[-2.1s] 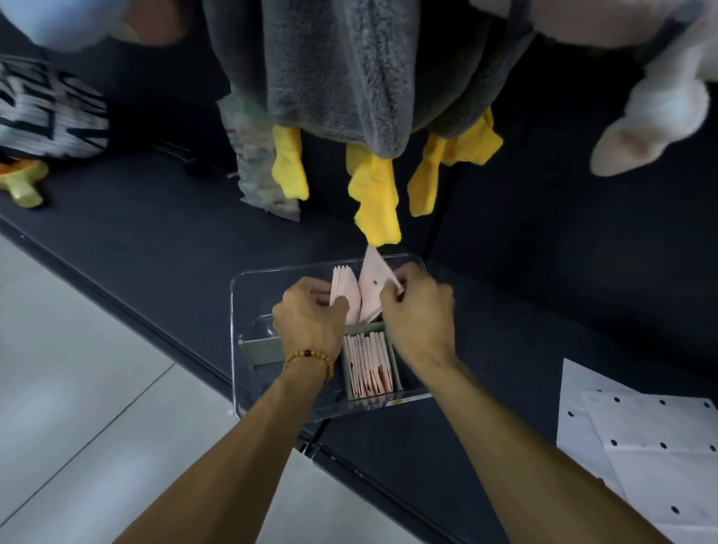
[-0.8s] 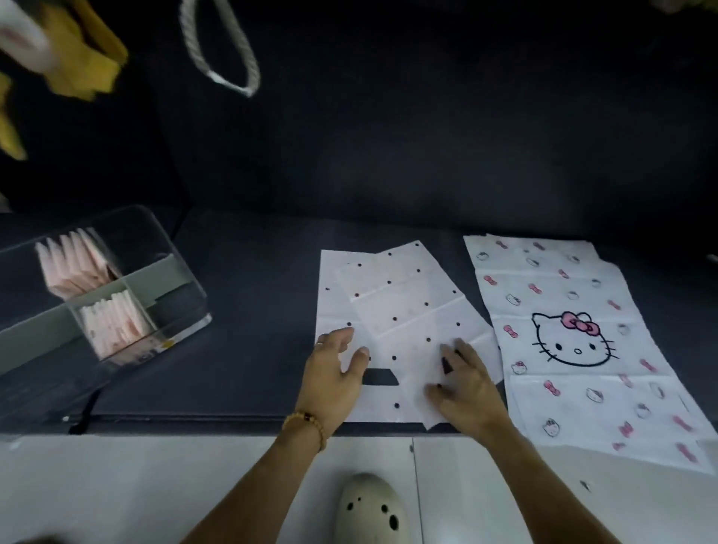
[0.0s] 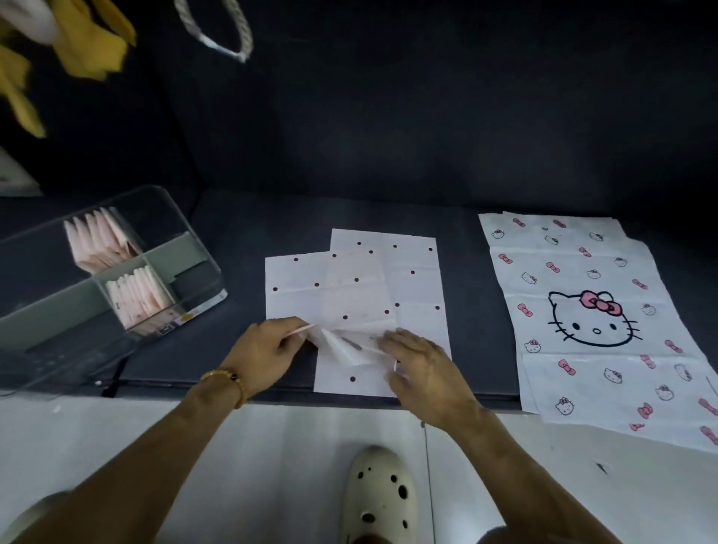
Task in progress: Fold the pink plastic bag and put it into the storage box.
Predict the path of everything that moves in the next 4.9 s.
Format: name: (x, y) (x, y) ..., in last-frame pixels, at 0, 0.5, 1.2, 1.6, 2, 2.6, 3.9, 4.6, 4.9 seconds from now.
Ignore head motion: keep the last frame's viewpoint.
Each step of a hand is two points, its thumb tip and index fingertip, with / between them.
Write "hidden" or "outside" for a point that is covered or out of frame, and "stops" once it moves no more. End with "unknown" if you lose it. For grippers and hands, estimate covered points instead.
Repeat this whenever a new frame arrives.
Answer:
pink dotted plastic bag: (331, 308) (312, 325) (316, 325) (318, 323) (316, 322) (316, 324) (304, 346) (308, 344) (313, 340)
left hand: (300, 331)/(312, 332) (269, 335)/(267, 332) (267, 339)/(265, 325) (272, 334)/(268, 319) (295, 358)/(296, 324) (295, 357)/(296, 323) (254, 342)/(241, 352) (262, 362)/(270, 323) (265, 362)/(270, 325)
right hand: (385, 372)/(377, 330) (360, 318)/(370, 321) (381, 323)/(384, 338) (380, 328)/(386, 336) (377, 324)/(388, 321) (373, 357)/(367, 333) (365, 312)/(369, 315) (364, 310)/(372, 311) (285, 362)/(278, 327)

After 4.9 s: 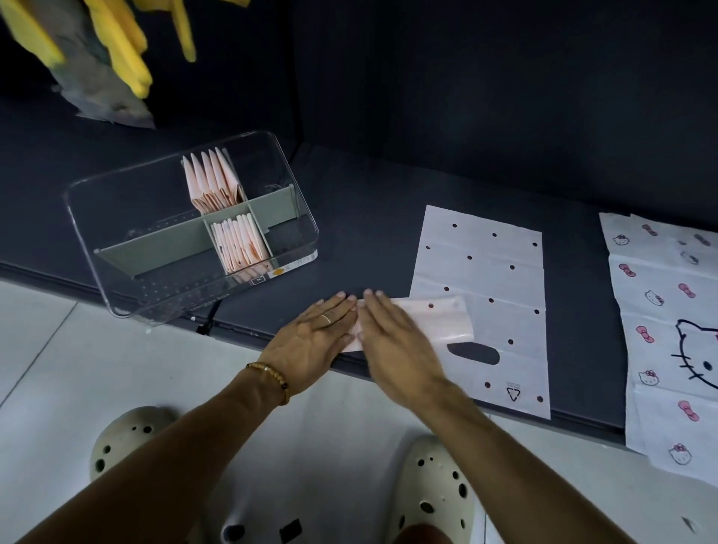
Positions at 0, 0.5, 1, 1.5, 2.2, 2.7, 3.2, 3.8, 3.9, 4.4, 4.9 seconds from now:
pink dotted plastic bag: (406, 321) (398, 324) (387, 316) (389, 305) (389, 315) (392, 320) (388, 320) (387, 322) (385, 320) (388, 326) (317, 218)
left hand: (349, 332)/(358, 296) (349, 332)/(357, 294) (356, 362)/(354, 309) (360, 350)/(357, 320) (377, 308)/(364, 323) (378, 309)/(383, 292) (365, 326)/(357, 313) (364, 306)/(376, 276) (356, 304)/(364, 268) (383, 298)/(384, 296) (283, 209)/(275, 206)
right hand: (368, 336)/(365, 299) (455, 321)/(455, 290) (400, 347)/(396, 332) (406, 344)/(394, 341) (419, 317)/(413, 312) (415, 305)/(410, 309) (408, 348)/(427, 319) (411, 345)/(426, 313) (411, 346)/(425, 313) (412, 344)/(425, 309) (338, 217)/(334, 222)

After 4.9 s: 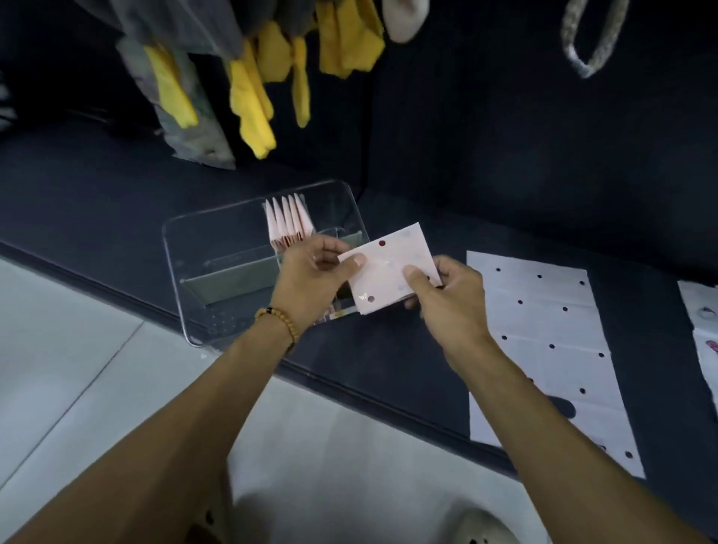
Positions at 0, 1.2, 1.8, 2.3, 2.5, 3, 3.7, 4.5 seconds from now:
pink dotted plastic bag: (389, 268) (293, 214) (304, 219) stops
pink dotted plastic bag: (543, 350) (543, 350) (543, 350) (527, 348) (528, 349) (505, 342) (449, 367) (456, 383)
left hand: (358, 257)/(352, 254) (274, 234)/(271, 221) (293, 255)/(296, 247) (500, 414)/(503, 372) (496, 411)/(501, 384) (465, 356)/(467, 367) (422, 324)/(420, 343) (427, 389)/(437, 362)
right hand: (410, 269)/(407, 274) (291, 212)/(291, 204) (397, 238)/(383, 238) (581, 449)/(592, 425) (579, 452)/(578, 440) (560, 442)/(573, 383) (522, 353)/(519, 356) (524, 360)/(533, 376)

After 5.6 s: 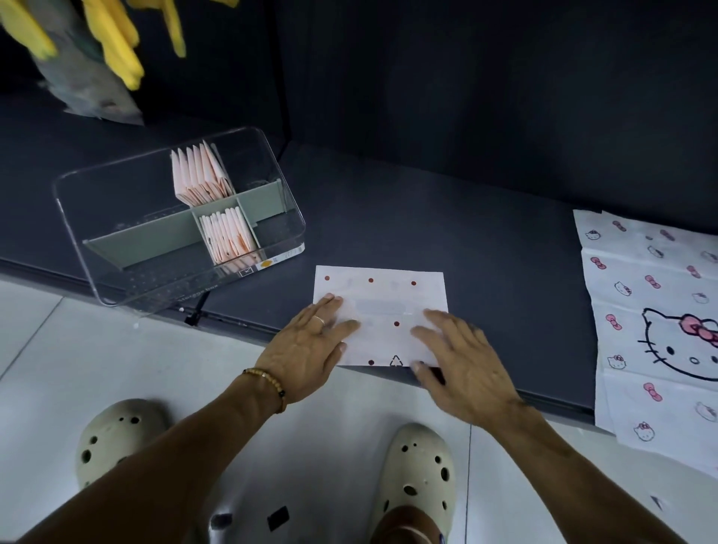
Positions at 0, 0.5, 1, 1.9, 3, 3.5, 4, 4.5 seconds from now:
pink dotted plastic bag: (380, 316) (379, 301) (378, 295) (380, 292) (359, 302) (345, 291) (348, 297) (367, 309)
left hand: (345, 338)/(358, 310) (340, 331)/(353, 313) (323, 281)/(310, 295) (338, 299)/(345, 265) (331, 365)/(330, 316) (342, 310)/(341, 310) (338, 301)/(320, 295) (360, 315)/(357, 297)
right hand: (416, 359)/(416, 332) (397, 357)/(400, 331) (428, 288)/(439, 301) (427, 285)/(446, 281) (380, 332)/(376, 316) (369, 308)/(367, 315) (373, 301)/(371, 297) (398, 294)/(396, 287)

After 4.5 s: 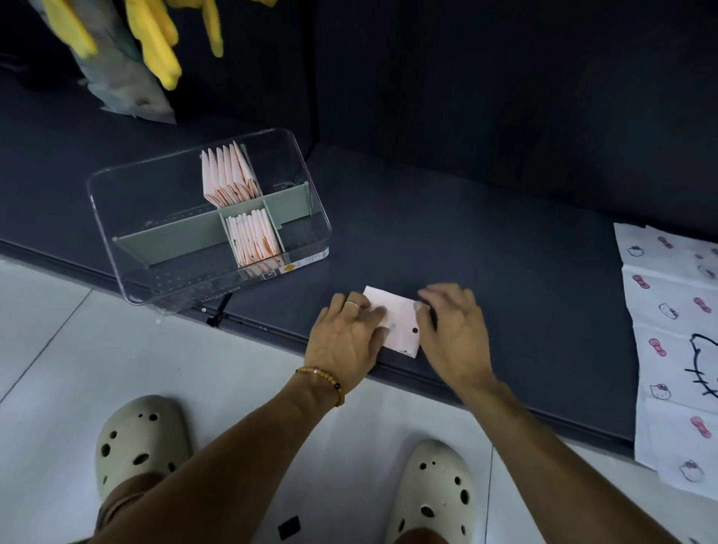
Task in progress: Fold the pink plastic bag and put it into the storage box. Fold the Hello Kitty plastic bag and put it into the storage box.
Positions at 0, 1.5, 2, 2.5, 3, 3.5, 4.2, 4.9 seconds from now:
pink dotted plastic bag: (392, 321) (393, 324) (334, 210) (299, 152) (237, 169) (250, 167) (280, 164) (280, 164)
Hello Kitty plastic bag: (690, 357) (690, 357) (690, 357) (690, 357) (690, 357) (690, 357) (690, 357) outside
left hand: (383, 325)/(379, 306) (387, 302)/(388, 298) (297, 210)/(286, 205) (239, 170)/(198, 158) (219, 181)/(206, 170) (225, 210)/(224, 208) (314, 212)/(318, 206) (661, 402)/(655, 381)
right hand: (423, 305)/(422, 298) (420, 332)/(434, 296) (350, 211)/(344, 213) (308, 156)/(304, 152) (239, 172)/(245, 182) (249, 169)/(253, 157) (431, 192)/(427, 184) outside

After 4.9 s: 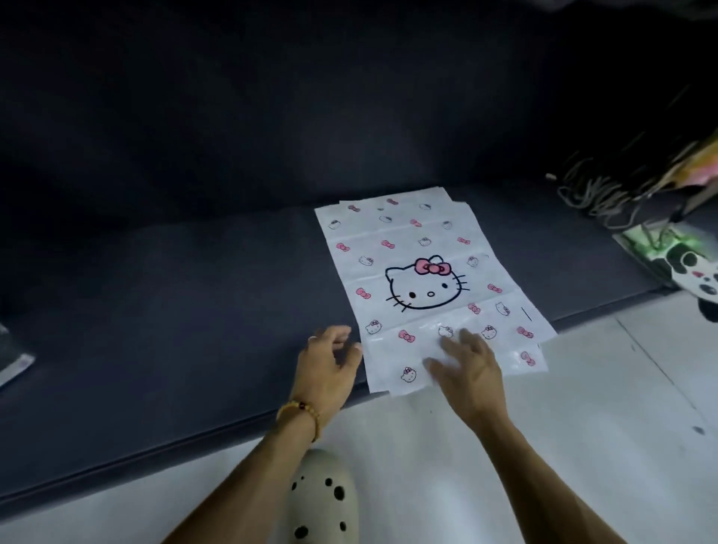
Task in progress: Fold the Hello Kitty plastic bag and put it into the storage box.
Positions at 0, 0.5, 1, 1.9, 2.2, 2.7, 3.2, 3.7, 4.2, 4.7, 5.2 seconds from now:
Hello Kitty plastic bag: (426, 286) (405, 281) (226, 332) (222, 352) (226, 348) (214, 337) (222, 336) (218, 332) (210, 334) (209, 332) (203, 324)
left hand: (356, 342)/(353, 326) (374, 317)/(376, 276) (171, 370)/(188, 374) (131, 374)/(141, 360) (130, 360)/(123, 381) (116, 368)/(104, 388) (117, 375)/(99, 358) (201, 383)/(185, 336) (199, 386)/(184, 339) (199, 385)/(193, 346) (180, 388)/(188, 345)
right hand: (429, 361)/(440, 344) (417, 318)/(409, 320) (328, 340)/(327, 319) (302, 328)/(324, 328) (326, 322)/(335, 334) (324, 292)/(325, 301) (317, 306)/(324, 320) (317, 303)/(333, 302) (224, 383)/(225, 343) (274, 382)/(271, 361) (290, 342)/(284, 345)

